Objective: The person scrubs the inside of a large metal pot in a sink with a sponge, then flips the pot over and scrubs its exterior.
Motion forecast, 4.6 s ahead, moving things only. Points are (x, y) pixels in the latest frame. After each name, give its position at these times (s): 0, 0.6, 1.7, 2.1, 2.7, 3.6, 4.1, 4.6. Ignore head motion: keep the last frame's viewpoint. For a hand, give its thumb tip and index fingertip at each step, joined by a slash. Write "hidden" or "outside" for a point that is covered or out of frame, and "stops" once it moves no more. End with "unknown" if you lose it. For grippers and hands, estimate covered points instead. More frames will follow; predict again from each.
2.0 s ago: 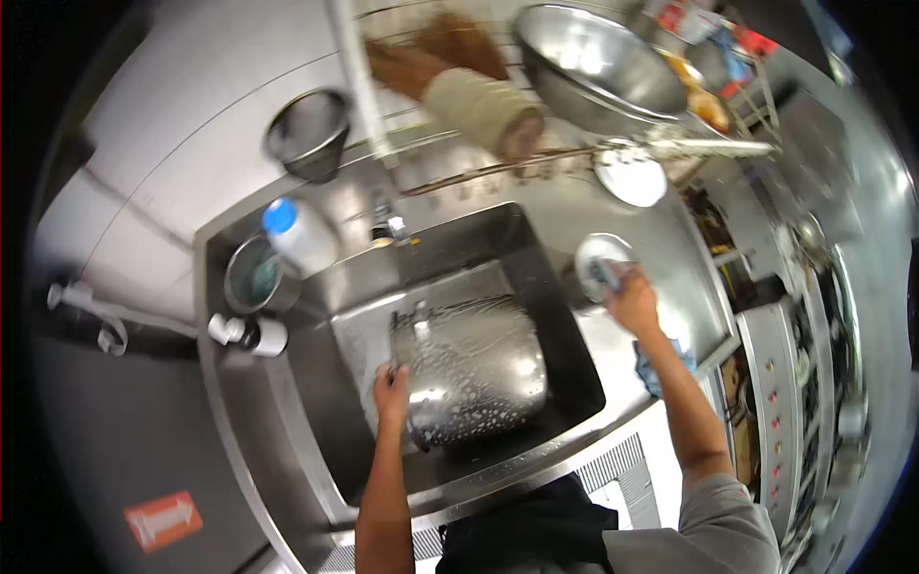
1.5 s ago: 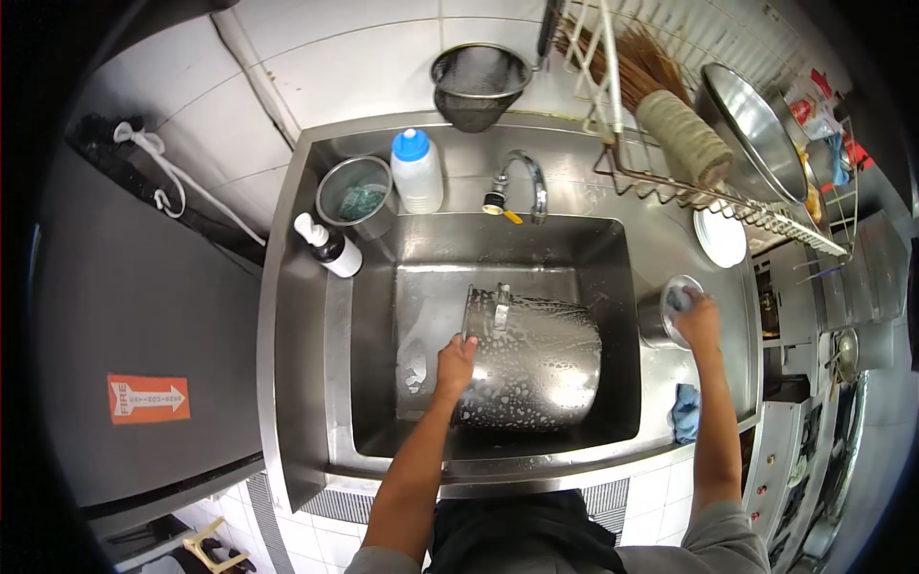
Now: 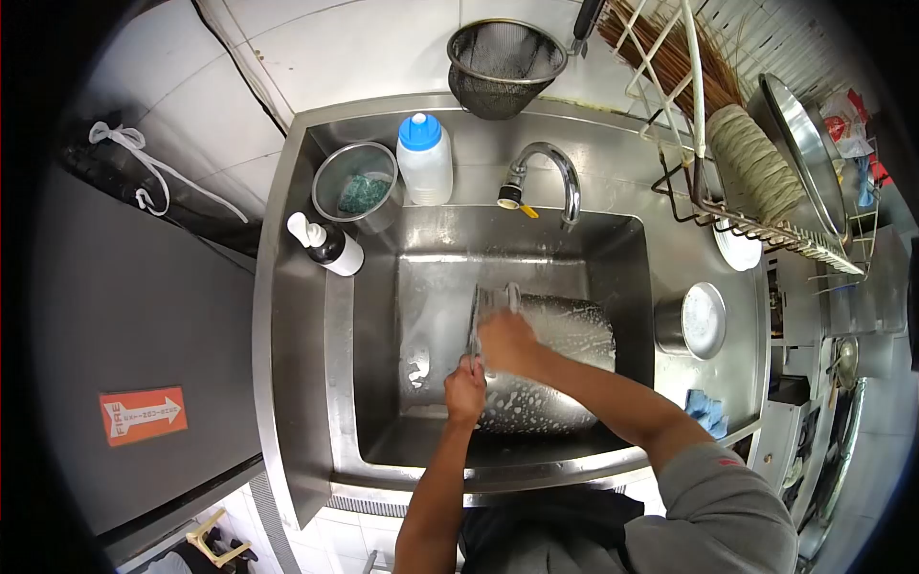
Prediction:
blue-grey sponge: (491, 317) (495, 320) (517, 337) (509, 313) (492, 338) (515, 323) (519, 336) (544, 345)
left hand: (478, 361)/(473, 367) (467, 362)/(471, 365) (480, 371)/(476, 380) (480, 363)/(477, 371) (478, 381)/(476, 380) (481, 341)/(472, 346) (504, 313)/(491, 297) (488, 337)/(490, 331)
right hand: (497, 346)/(494, 334) (490, 334)/(490, 324) (515, 354)/(513, 333) (495, 338)/(494, 323) (489, 353)/(488, 337) (521, 329)/(514, 311) (521, 345)/(514, 328) (539, 360)/(535, 343)

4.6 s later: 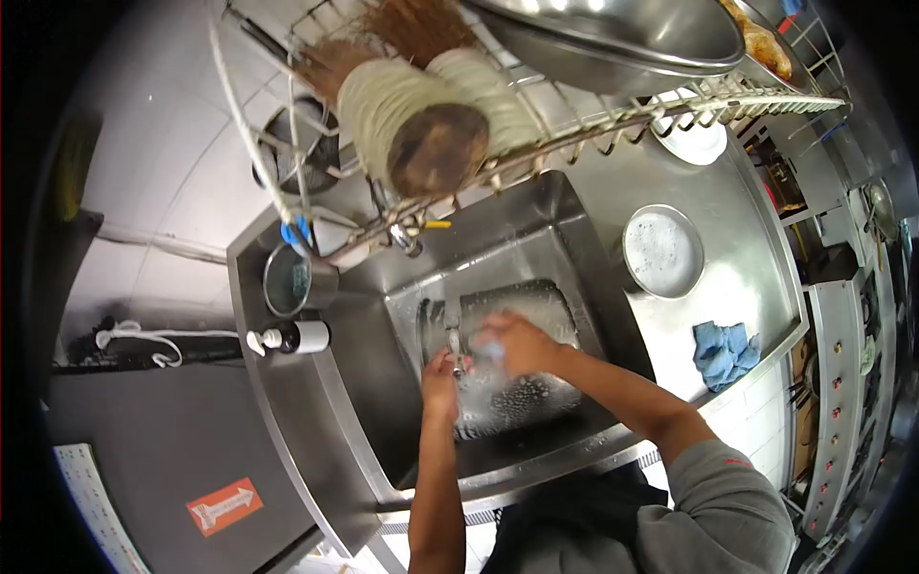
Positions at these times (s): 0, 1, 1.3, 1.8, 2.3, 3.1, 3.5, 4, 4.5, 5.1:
large metal pot: (501, 362) (485, 374) (484, 371) (471, 367) (483, 355) (475, 353) (479, 357) (483, 354) (482, 361) (483, 347)
blue-grey sponge: (491, 347) (460, 341) (457, 329) (430, 327) (423, 337) (419, 361) (415, 347) (423, 306) (510, 323) (634, 313)
left hand: (448, 355)/(452, 347) (451, 383)/(454, 392) (446, 380)/(455, 387) (431, 401)/(414, 396) (432, 397)/(430, 402) (421, 400)/(435, 407) (422, 392)/(435, 402) (423, 379)/(428, 392) (422, 380)/(427, 388) (426, 369)/(430, 373)
right hand: (493, 363)/(480, 350) (458, 346)/(444, 338) (463, 338)/(448, 331) (438, 346)/(426, 328) (446, 352)/(418, 340) (435, 371)/(418, 370) (424, 356)/(412, 352) (429, 323)/(427, 303) (502, 339)/(503, 324) (620, 332)/(627, 312)

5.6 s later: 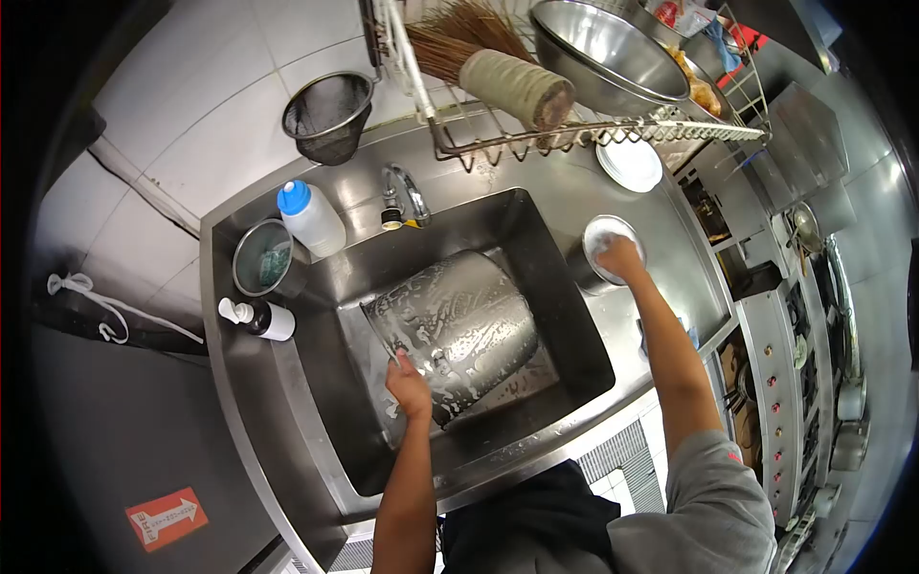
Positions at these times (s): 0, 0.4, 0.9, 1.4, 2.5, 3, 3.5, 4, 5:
large metal pot: (452, 334) (448, 333) (446, 331) (449, 327) (440, 320) (447, 326) (458, 335) (461, 339) (474, 338)
blue-grey sponge: (607, 245) (481, 327) (486, 293) (503, 276) (455, 275) (464, 261) (408, 325) (413, 337) (419, 312)
left hand: (399, 350)/(402, 361) (400, 353)/(405, 365) (402, 352)/(403, 363) (401, 348)/(403, 359) (403, 354)/(409, 364) (419, 376)/(425, 386) (424, 389)/(426, 396) (410, 374)/(414, 380) (420, 379)/(419, 381)
right hand: (603, 255)/(607, 238) (487, 355)/(470, 322) (478, 313)/(475, 289) (494, 292)/(501, 267) (455, 297)/(447, 283) (458, 276)/(457, 257) (419, 329)/(408, 311) (421, 348)/(411, 326) (418, 325)/(411, 304)

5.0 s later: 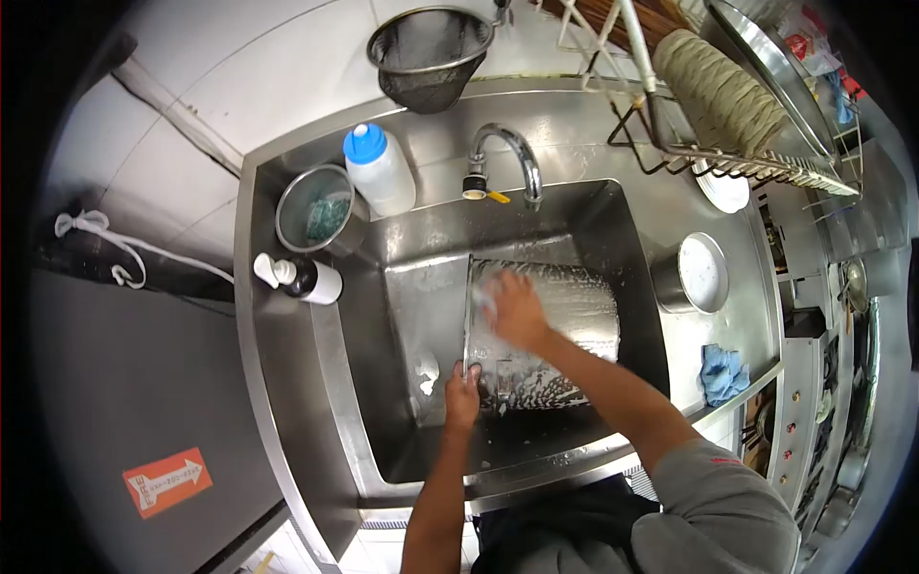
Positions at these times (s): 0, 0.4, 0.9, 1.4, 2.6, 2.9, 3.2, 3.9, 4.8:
large metal pot: (541, 334) (540, 343) (547, 325) (548, 323) (542, 353) (547, 341) (548, 341) (542, 324) (544, 329)
blue-grey sponge: (490, 297) (486, 267) (498, 333) (488, 343) (625, 332) (695, 267) (692, 255) (472, 260) (585, 275)
left hand: (475, 369)/(472, 369) (480, 412)/(471, 407) (498, 362)/(488, 353) (494, 363)/(484, 357) (478, 375)/(473, 382) (486, 376)/(480, 381) (494, 368)/(489, 365) (474, 344)/(482, 348) (484, 361)/(489, 368)
right hand: (486, 312)/(481, 286) (485, 277)/(491, 261) (509, 354)/(501, 347) (497, 350)/(493, 342) (614, 338)/(620, 322) (688, 270)/(696, 256) (683, 271)/(689, 247) (474, 267)/(479, 255) (570, 287)/(578, 271)

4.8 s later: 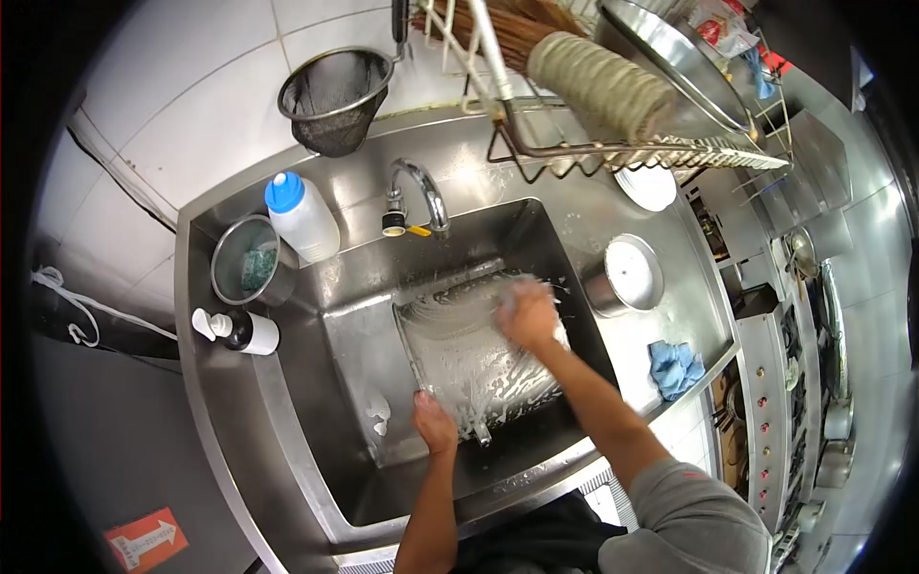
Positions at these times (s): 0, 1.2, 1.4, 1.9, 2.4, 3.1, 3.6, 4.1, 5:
large metal pot: (480, 354) (439, 333) (440, 334) (440, 338) (441, 336) (446, 330) (441, 332) (454, 333) (469, 323)
blue-grey sponge: (513, 296) (489, 294) (462, 319) (432, 341) (396, 341) (370, 281) (505, 279) (537, 301) (572, 292)
left hand: (424, 393)/(431, 400) (393, 382)/(395, 388) (395, 381)/(396, 384) (395, 384)/(395, 389) (400, 395)/(394, 395) (413, 398)/(403, 388) (407, 395)/(400, 393) (375, 344)/(374, 345) (410, 359)/(419, 367)
right hand: (499, 309)/(505, 293) (479, 311)/(473, 295) (456, 326)/(452, 305) (431, 344)/(430, 322) (389, 347)/(385, 320) (359, 299)/(365, 294) (492, 292)/(502, 273) (530, 309)/(537, 289) (573, 314)/(571, 283)

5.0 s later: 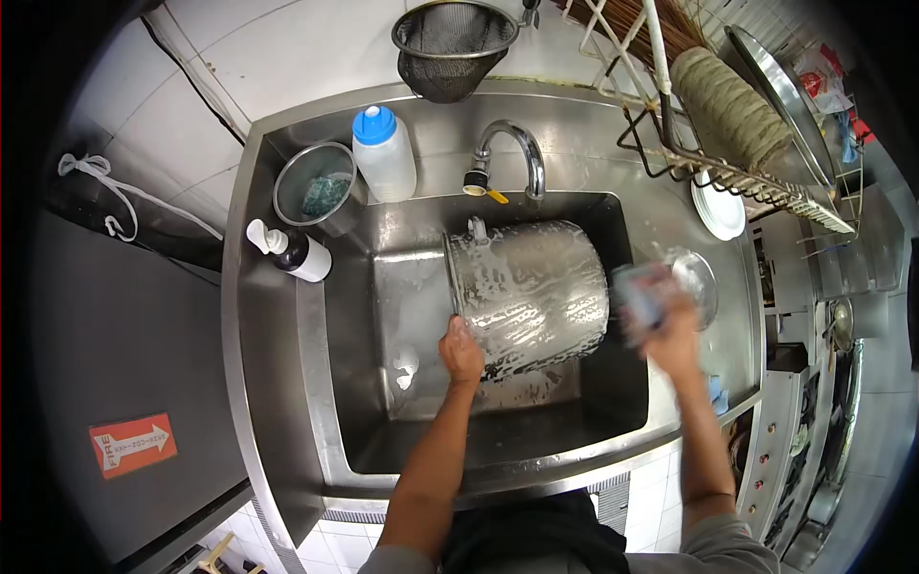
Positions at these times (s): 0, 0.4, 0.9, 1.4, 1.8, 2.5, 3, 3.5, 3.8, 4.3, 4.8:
blue-grey sponge: (640, 294) (469, 240) (485, 256) (497, 365) (484, 275) (599, 265) (558, 249) (504, 261) (559, 243) (505, 290) (474, 270)
left hand: (460, 320)/(466, 330) (457, 323)/(460, 329) (457, 320)/(462, 326) (454, 324)/(460, 328) (451, 318)/(459, 323) (462, 304)/(460, 309) (465, 304)/(461, 308) (463, 309)/(460, 317) (466, 315)/(462, 321) (463, 313)/(464, 323) (459, 327)/(463, 337)
right hand: (636, 316)/(641, 285) (464, 262)/(460, 243) (489, 288)/(491, 258) (513, 376)/(499, 366) (480, 301)/(470, 280) (596, 274)/(601, 258) (551, 255)/(556, 232) (495, 275)/(495, 254) (548, 250)/(555, 230) (506, 292)/(504, 272) (474, 291)/(467, 263)

